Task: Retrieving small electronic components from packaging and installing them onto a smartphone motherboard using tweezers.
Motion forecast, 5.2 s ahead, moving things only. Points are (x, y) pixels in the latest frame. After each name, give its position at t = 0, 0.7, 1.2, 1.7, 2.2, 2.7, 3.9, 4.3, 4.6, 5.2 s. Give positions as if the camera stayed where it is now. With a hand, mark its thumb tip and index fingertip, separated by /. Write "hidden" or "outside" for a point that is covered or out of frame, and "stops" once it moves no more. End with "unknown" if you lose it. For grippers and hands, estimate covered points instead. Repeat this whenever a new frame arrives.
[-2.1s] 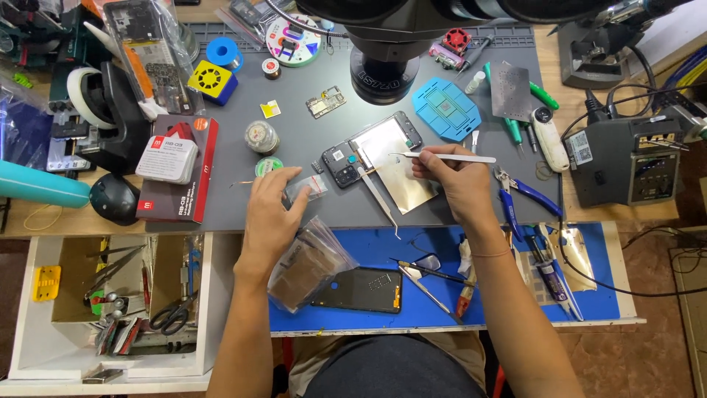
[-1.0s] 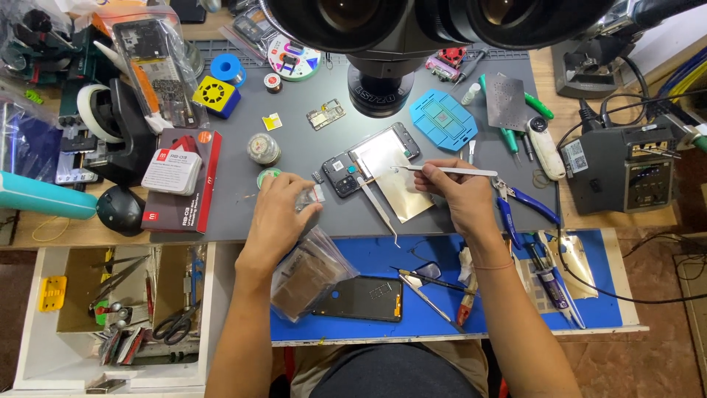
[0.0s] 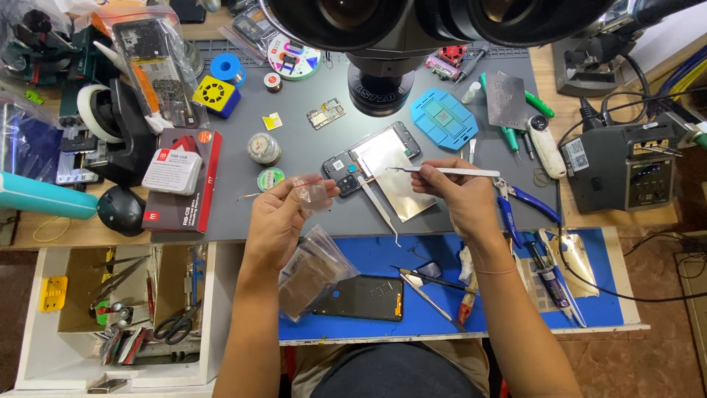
silver tweezers: (449, 171) (435, 176) (425, 180) (421, 184) (418, 186) (400, 198) (389, 202) (390, 184) (368, 176) (362, 165)
small clear zip bag: (312, 196) (334, 190) (333, 192) (334, 197) (338, 200) (337, 205) (329, 203) (310, 201) (278, 200) (268, 202)
left hand: (302, 184)/(315, 174) (341, 194)/(336, 191) (334, 192)/(325, 182) (349, 198)/(341, 195) (347, 198)/(350, 193) (349, 202)/(350, 192) (335, 205)/(329, 190) (310, 196)/(311, 192) (267, 191)/(270, 180) (241, 196)/(264, 171)
right hand: (422, 169)/(421, 162) (408, 177)/(409, 170) (396, 180)/(396, 173) (390, 185)/(391, 176) (388, 189)/(388, 180) (366, 203)/(368, 191) (360, 209)/(360, 192) (359, 184)/(361, 175) (342, 174)/(345, 167) (337, 167)/(342, 167)

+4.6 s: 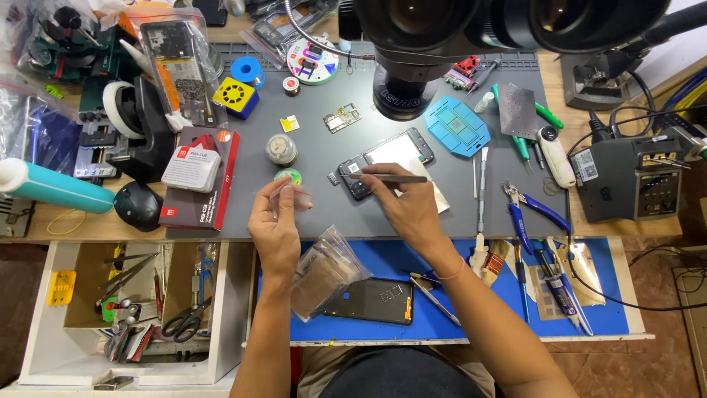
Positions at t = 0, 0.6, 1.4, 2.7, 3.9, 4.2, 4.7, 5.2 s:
silver tweezers: (387, 178) (379, 167) (380, 166) (398, 203) (412, 245) (413, 257) (420, 248) (483, 194)
small clear zip bag: (296, 199) (286, 200) (307, 196) (328, 200) (373, 250) (382, 252) (381, 252) (457, 205)
short black component tape piece: (334, 178) (334, 178) (334, 178) (325, 196) (374, 233) (383, 248) (377, 250) (456, 211)
left hand: (287, 189)/(289, 179) (262, 193)/(283, 170) (303, 195)/(302, 172) (340, 209)/(321, 183) (362, 234)/(365, 227) (366, 239)/(368, 221) (374, 237)/(375, 237) (315, 270)/(299, 252)
right hand: (361, 174)/(363, 169) (355, 168)/(359, 169) (359, 166)/(362, 165) (365, 198)/(366, 193) (383, 234)/(381, 232) (388, 236)/(386, 232) (387, 239)/(384, 235) (459, 189)/(463, 184)

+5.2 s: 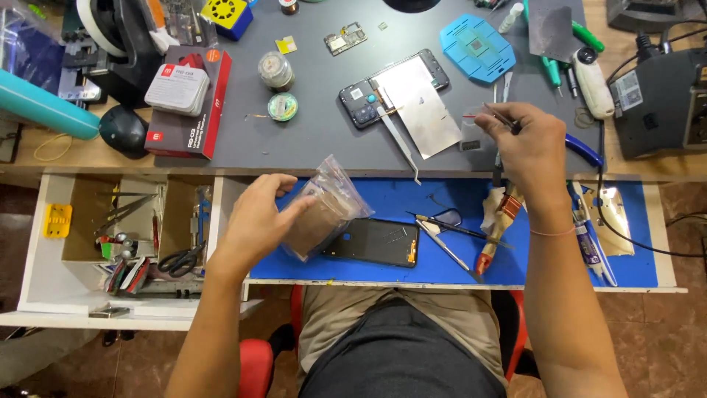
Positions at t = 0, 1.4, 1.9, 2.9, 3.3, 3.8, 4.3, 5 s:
silver tweezers: (504, 121) (394, 183) (390, 196) (400, 180) hidden hidden hidden hidden
large zip bag with brown contents: (320, 210) (332, 200) (330, 201) (345, 190) (347, 192) (348, 190) (346, 187) (343, 185)
long black component tape strip: hidden (337, 236) (326, 234) (338, 220) (337, 221) (341, 217) hidden hidden
left hand: (311, 201)/(294, 184) (323, 206)/(320, 179) (320, 199)/(312, 168) (349, 230)/(331, 174) (351, 232)/(334, 173) (350, 228)/(334, 174) (348, 215)/(332, 168) (347, 218)/(331, 173)
right hand: (475, 115)/(481, 110) (380, 187)/(383, 209) (376, 190)/(394, 217) (367, 205)/(376, 191) (360, 211)/(364, 204) (354, 210)/(378, 210) (347, 207)/(353, 200) (362, 189)/(353, 197)

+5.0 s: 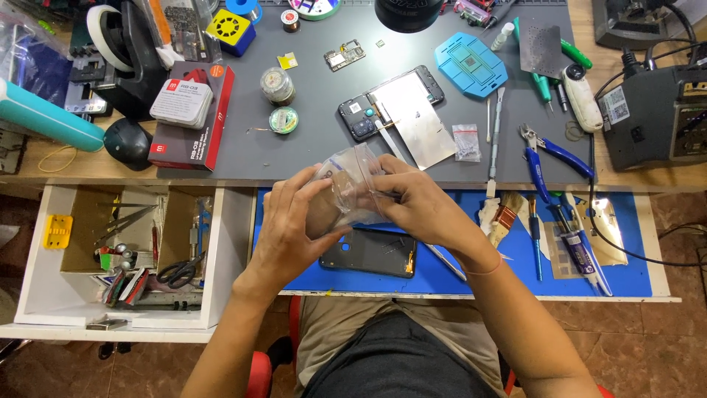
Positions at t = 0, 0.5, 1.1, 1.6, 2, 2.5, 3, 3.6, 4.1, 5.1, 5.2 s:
silver tweezers: hidden (419, 171) (465, 136) (459, 101) (492, 109) (469, 134) (462, 132) (459, 128) (456, 130) stops
large zip bag with brown contents: (342, 193) (329, 191) (306, 229) (287, 225) stops
long black component tape strip: hidden (359, 192) (401, 138) (395, 110) (385, 106) (385, 102) (385, 107) stops
left hand: (346, 226)/(331, 182) (333, 227)/(308, 175) (330, 225)/(301, 168) (400, 115)/(401, 99) (393, 107)/(392, 91) (395, 103)/(394, 88) (393, 108)/(392, 95) (394, 109)/(395, 93) (399, 108)/(395, 106) (397, 104)/(396, 102) (395, 102)/(396, 101)
right hand: (361, 198)/(353, 205) (380, 176)/(378, 169) (429, 130)/(421, 119) (426, 92)/(420, 90) (560, 81)/(478, 96) (461, 128)/(458, 119) (456, 125)/(451, 116) (446, 122)/(445, 109) (441, 123)/(441, 107) (435, 122)/(432, 109) (440, 119)/(438, 106)

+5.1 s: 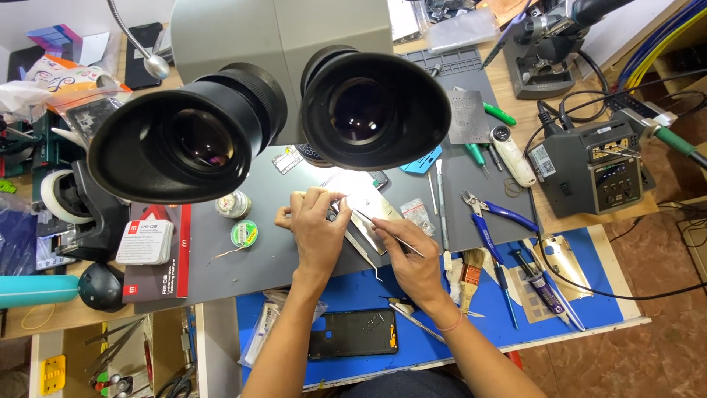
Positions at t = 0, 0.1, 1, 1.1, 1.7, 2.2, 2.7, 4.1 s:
silver tweezers: (389, 233) (392, 232) (366, 201) (365, 200) (363, 206) (355, 209) (381, 200) (394, 228)
long black component tape strip: (335, 208) (335, 208) (333, 212) (333, 212) (336, 211) (335, 209) (327, 209) (282, 239)
left hand: (345, 200)/(343, 199) (343, 199)/(343, 198) (347, 202)/(346, 199) (348, 201)/(346, 200) (347, 202)/(346, 201) (348, 199)/(344, 199) (336, 198)/(336, 198) (293, 226)/(291, 219)
right hand: (376, 228)/(371, 218) (380, 226)/(376, 215) (358, 203)/(356, 193) (358, 203)/(357, 195) (357, 200)/(360, 197) (353, 202)/(354, 203) (374, 191)/(372, 188) (379, 222)/(390, 219)

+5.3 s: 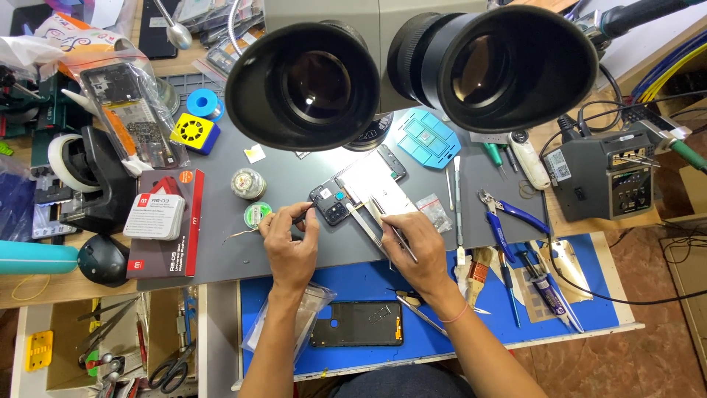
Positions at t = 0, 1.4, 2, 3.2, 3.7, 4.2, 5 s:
silver tweezers: (395, 232) (422, 212) (408, 234) (477, 211) stops
long black component tape strip: (298, 224) (299, 227) (301, 227) (375, 230) (406, 238) (431, 254) (431, 255)
blue-handled flush cutters: (505, 217) (505, 217) (505, 217) (505, 217) (509, 219) (510, 274) (475, 288)
left hand: (312, 211)/(311, 204) (313, 212)/(313, 205) (314, 213)/(314, 206) (371, 238)/(373, 228) (405, 243)/(405, 236) (432, 254)/(432, 255) (435, 252)/(437, 259)
right hand: (383, 224)/(379, 219) (405, 206)/(405, 201) (394, 230)/(390, 226) (493, 207)/(505, 192) (497, 241)/(524, 209) (500, 282)/(481, 265) (462, 292)/(452, 263)

